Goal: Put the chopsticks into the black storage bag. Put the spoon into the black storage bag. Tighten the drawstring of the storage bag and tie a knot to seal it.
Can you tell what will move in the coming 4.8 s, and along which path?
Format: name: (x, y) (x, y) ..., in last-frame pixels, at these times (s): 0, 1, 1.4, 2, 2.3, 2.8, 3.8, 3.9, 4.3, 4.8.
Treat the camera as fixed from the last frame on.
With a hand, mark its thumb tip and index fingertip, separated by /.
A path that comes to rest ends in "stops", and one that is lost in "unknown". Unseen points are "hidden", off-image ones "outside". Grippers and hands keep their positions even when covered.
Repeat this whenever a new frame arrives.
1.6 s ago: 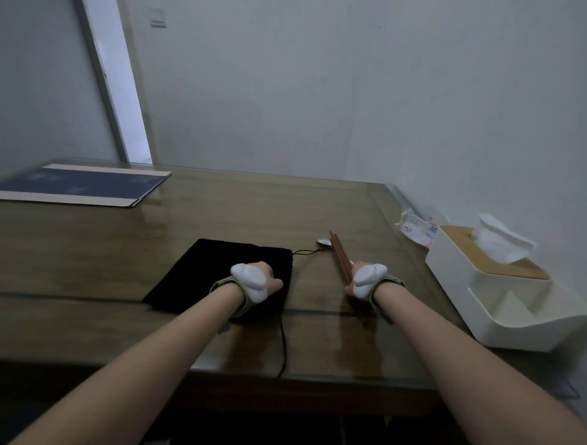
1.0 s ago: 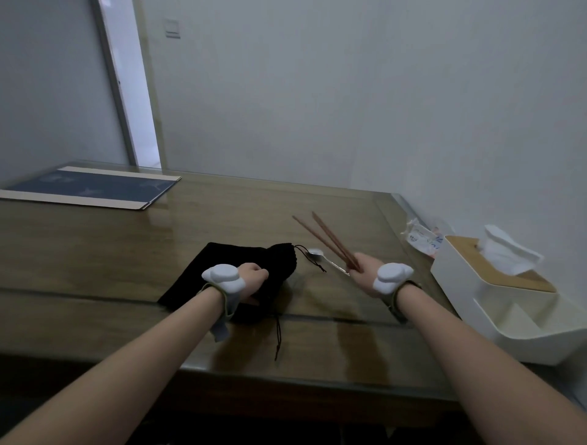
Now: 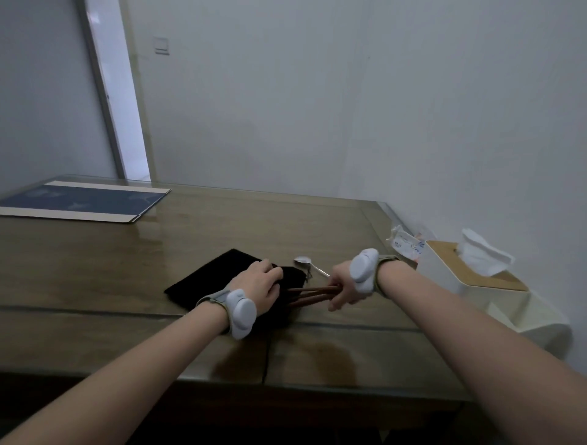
black drawstring storage bag: (227, 275) (245, 270) (243, 271) (240, 270) (241, 268) (235, 263) (242, 284) (241, 284) (275, 286) (278, 232)
metal spoon: (318, 270) (318, 270) (318, 270) (325, 257) (335, 222) (327, 277) hidden hidden hidden hidden
left hand: (278, 281)/(278, 276) (278, 265)/(277, 273) (278, 268)/(277, 274) (274, 265)/(276, 272) (274, 265)/(277, 271) (272, 269)/(273, 275) (296, 336)/(287, 312) (290, 329)/(286, 312) (281, 257)/(289, 257) (283, 179)/(298, 175)
right hand: (326, 308)/(342, 306) (322, 287)/(313, 290) (352, 266)/(345, 263) (347, 278)/(347, 281) (359, 241)/(354, 246) (363, 271)/(359, 278) (319, 284)/(309, 268) (314, 294)/(298, 273) (304, 251)/(300, 268) (332, 208)/(339, 209)

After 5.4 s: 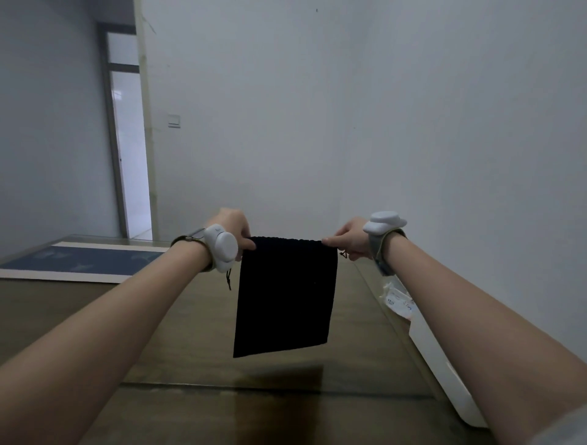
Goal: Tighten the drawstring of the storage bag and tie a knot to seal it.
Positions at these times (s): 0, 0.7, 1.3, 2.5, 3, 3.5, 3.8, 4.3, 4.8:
black drawstring storage bag: (286, 294) (289, 312) (284, 344) (294, 344) (309, 345) (307, 327) (301, 341) (304, 331) (311, 332)
left hand: (253, 240)/(244, 247) (233, 229)/(235, 240) (271, 212)/(282, 217) (289, 209)/(290, 204) (293, 290)/(299, 285) (311, 237)/(322, 245) (299, 240)/(298, 245) (293, 198)/(292, 216) (263, 229)/(254, 242)
right hand: (318, 241)/(334, 254) (348, 235)/(355, 249) (305, 221)/(297, 229) (316, 213)/(306, 231) (309, 220)/(305, 238) (302, 212)/(311, 244) (319, 207)/(313, 236) (330, 229)/(317, 246) (371, 255)/(366, 267)

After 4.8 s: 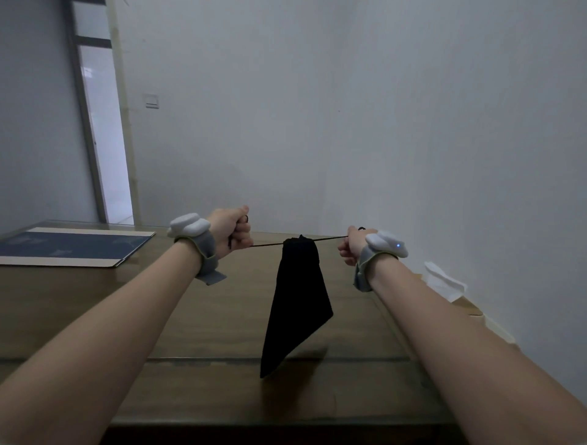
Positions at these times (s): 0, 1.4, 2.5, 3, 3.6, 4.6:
black drawstring storage bag: (295, 303) (271, 330) (273, 325) (270, 324) (275, 326) (270, 322)
left hand: (247, 206)/(239, 218) (289, 198)/(297, 212) (265, 267)/(266, 271) (286, 243)/(288, 239) (279, 208)/(280, 235) (250, 247)/(252, 251)
right hand: (352, 230)/(347, 241) (272, 235)/(272, 250) (280, 235)/(277, 241) (285, 245)/(276, 242) (293, 251)/(288, 243) (311, 248)/(304, 250)

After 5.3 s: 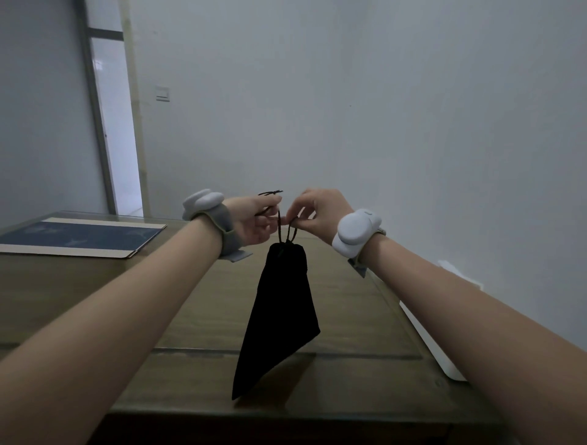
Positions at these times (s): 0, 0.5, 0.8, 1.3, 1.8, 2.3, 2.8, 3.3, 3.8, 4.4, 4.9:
black drawstring storage bag: (277, 315) (280, 315) (277, 315) (285, 320) (278, 316) (274, 316) (271, 319) (270, 320) (274, 319) (273, 311) (294, 294)
left hand: (284, 200)/(275, 209) (287, 236)/(292, 239) (296, 235)/(296, 240) (291, 228)/(293, 242) (294, 229)/(297, 232) (289, 236)/(291, 235) (286, 245)/(296, 239) (288, 242)/(294, 237) (278, 237)/(287, 236) (265, 232)/(277, 238) (284, 228)/(291, 229)
right hand: (291, 221)/(287, 220) (296, 217)/(291, 216) (288, 214)/(285, 213) (291, 232)/(287, 230) (298, 247)/(298, 249) (289, 243)/(293, 248) (296, 243)/(292, 248) (292, 230)/(294, 249) (299, 227)/(305, 247) (310, 235)/(321, 253) (316, 231)/(323, 249)

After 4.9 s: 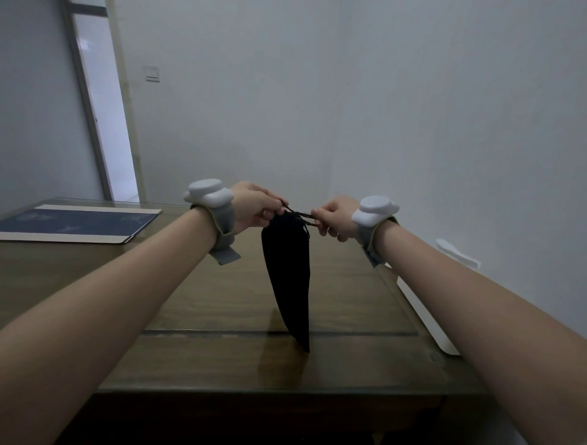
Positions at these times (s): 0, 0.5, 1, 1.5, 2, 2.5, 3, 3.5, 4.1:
black drawstring storage bag: (290, 273) (298, 287) (301, 285) (296, 297) (294, 292) (297, 278) (259, 280) (274, 317) (271, 317)
left hand: (279, 207)/(286, 208) (272, 216)/(278, 225) (288, 212)/(297, 213) (306, 219)/(301, 223) (308, 216)/(297, 222) (307, 212)/(294, 218) (259, 246)/(264, 248) (273, 302)/(270, 283) (283, 292)/(269, 295)
right hand: (312, 210)/(319, 227) (320, 210)/(332, 226) (308, 191)/(312, 210) (312, 193)/(314, 215) (300, 235)/(305, 225) (285, 251)/(284, 241) (288, 264)/(282, 264) (318, 295)/(331, 265) (285, 301)/(286, 292)

